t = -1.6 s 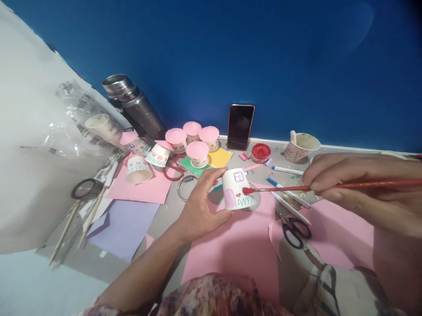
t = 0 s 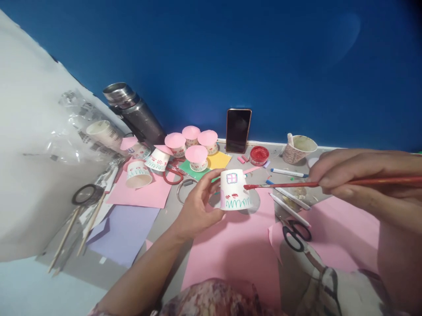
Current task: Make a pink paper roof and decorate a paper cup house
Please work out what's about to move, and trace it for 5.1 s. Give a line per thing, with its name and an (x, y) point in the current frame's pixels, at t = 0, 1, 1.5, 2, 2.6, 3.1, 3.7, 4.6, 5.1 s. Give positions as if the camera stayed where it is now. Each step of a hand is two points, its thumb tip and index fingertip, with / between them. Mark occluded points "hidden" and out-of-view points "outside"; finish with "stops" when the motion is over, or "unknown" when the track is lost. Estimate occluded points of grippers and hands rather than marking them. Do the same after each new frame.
long red paintbrush: (351, 183) (359, 183) (358, 183) (359, 184) (359, 183) (360, 182) (360, 182) (369, 177) (371, 179)
right hand: (327, 186)/(326, 190) (322, 185)/(324, 192) (319, 185)/(321, 190) (320, 189)/(322, 195) (324, 185)/(325, 191) (322, 183)/(324, 190) (319, 183)/(321, 189) (330, 179)/(336, 182) (326, 181)/(332, 184)

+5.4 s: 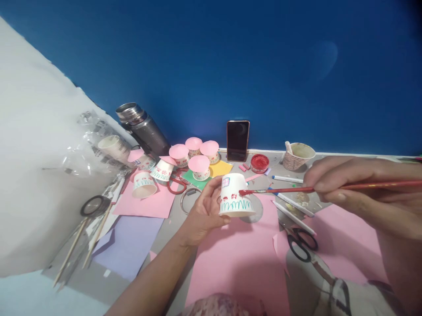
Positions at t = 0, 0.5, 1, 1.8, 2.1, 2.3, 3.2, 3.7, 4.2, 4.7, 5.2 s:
long red paintbrush: (349, 187) (346, 188) (346, 185) (352, 185) (352, 185) (350, 189) (350, 187) (350, 186) (350, 168) (282, 213) (281, 188)
right hand: (319, 189)/(321, 193) (319, 190)/(320, 195) (321, 188)/(322, 191) (321, 189)/(324, 190) (321, 189)/(323, 190) (318, 191)/(320, 192) (319, 189)/(321, 191) (319, 188)/(323, 190) (328, 170)/(320, 170) (251, 226)/(244, 177) (267, 191)/(253, 172)

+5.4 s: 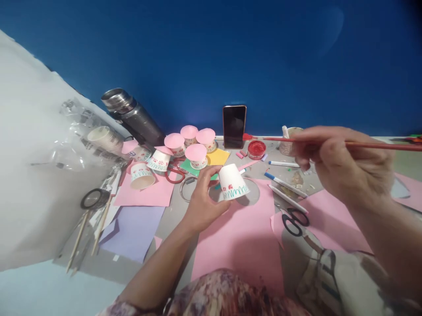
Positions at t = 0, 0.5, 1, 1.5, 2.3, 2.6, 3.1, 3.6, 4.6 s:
white decorated paper cup: (232, 182) (238, 189) (243, 193) (245, 194) stops
long red paintbrush: (333, 143) (337, 190) (326, 197) (331, 201) (334, 199) (336, 199) (338, 197) (340, 196) (344, 197)
left hand: (231, 200)/(224, 169) (239, 206)/(234, 174) (246, 212)/(240, 179) (242, 213)/(240, 179) (240, 213)/(239, 178) (241, 213)/(239, 178) (239, 214)/(239, 179) (240, 214)/(240, 179) (246, 213)/(239, 178)
right hand: (324, 142)/(295, 142) (322, 179)/(315, 185) (300, 197)/(299, 195) (299, 202)/(297, 198) (302, 199)/(300, 196) (301, 199)/(299, 197) (305, 197)/(303, 196) (307, 196)/(305, 194) (310, 197)/(306, 195)

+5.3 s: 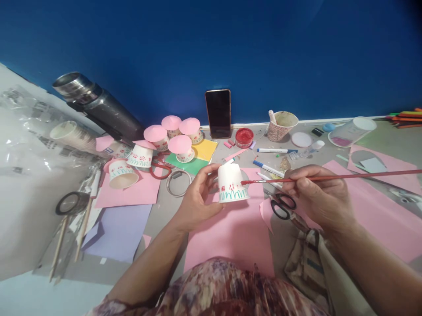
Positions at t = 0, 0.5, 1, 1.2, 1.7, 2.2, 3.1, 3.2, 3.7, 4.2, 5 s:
white decorated paper cup: (231, 183) (232, 182) (232, 182) (232, 183) (232, 182) (232, 182) (233, 184) (233, 184) (239, 188) (247, 196) (227, 181)
long red paintbrush: (328, 177) (328, 178) (332, 178) (330, 178) (330, 177) (330, 178) (333, 179) (335, 177) (316, 204) (287, 212) (299, 188)
left hand: (230, 204)/(222, 168) (231, 205)/(222, 167) (231, 205)/(222, 167) (232, 206)/(223, 168) (232, 207)/(221, 169) (232, 207)/(222, 169) (231, 206)/(224, 169) (231, 207)/(224, 169) (239, 215)/(232, 171) (244, 224)/(238, 174) (224, 198)/(219, 167)
right hand: (295, 181)/(292, 179) (293, 180)/(289, 180) (294, 180)/(289, 179) (294, 179)/(290, 178) (294, 178)/(291, 178) (294, 180)/(291, 179) (294, 181)/(290, 179) (297, 178)/(293, 178) (274, 203)/(271, 169) (256, 224)/(254, 175) unknown

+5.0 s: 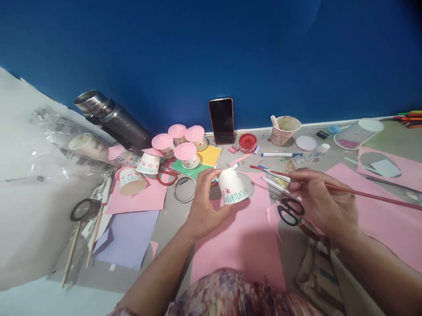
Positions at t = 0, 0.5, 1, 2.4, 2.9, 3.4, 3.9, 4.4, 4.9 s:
long red paintbrush: (306, 192) (313, 177) (314, 174) hidden hidden (359, 170) (352, 199) (348, 202) (348, 199)

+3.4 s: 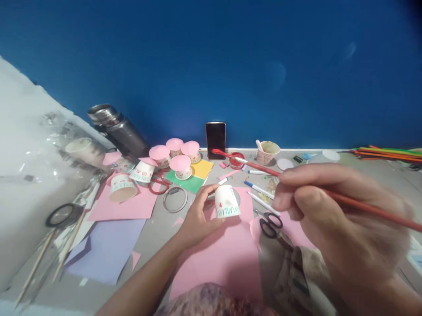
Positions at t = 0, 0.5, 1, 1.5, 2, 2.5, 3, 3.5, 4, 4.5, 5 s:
long red paintbrush: (316, 190) (310, 212) (308, 214) (307, 212) (309, 213) (310, 212) (309, 212) (309, 213) (311, 214) (314, 211) (315, 211)
left hand: (230, 220)/(222, 188) (224, 218)/(220, 187) (222, 222)/(223, 190) stops
right hand: (302, 238)/(297, 219) (277, 205)/(270, 208) (269, 208)/(263, 211) (271, 206)/(265, 210) (272, 206)/(266, 210) (274, 206)/(267, 209) (269, 206)/(264, 211) (269, 209)/(263, 213) (271, 208)/(264, 212) (276, 204)/(269, 211) (275, 205)/(269, 212)

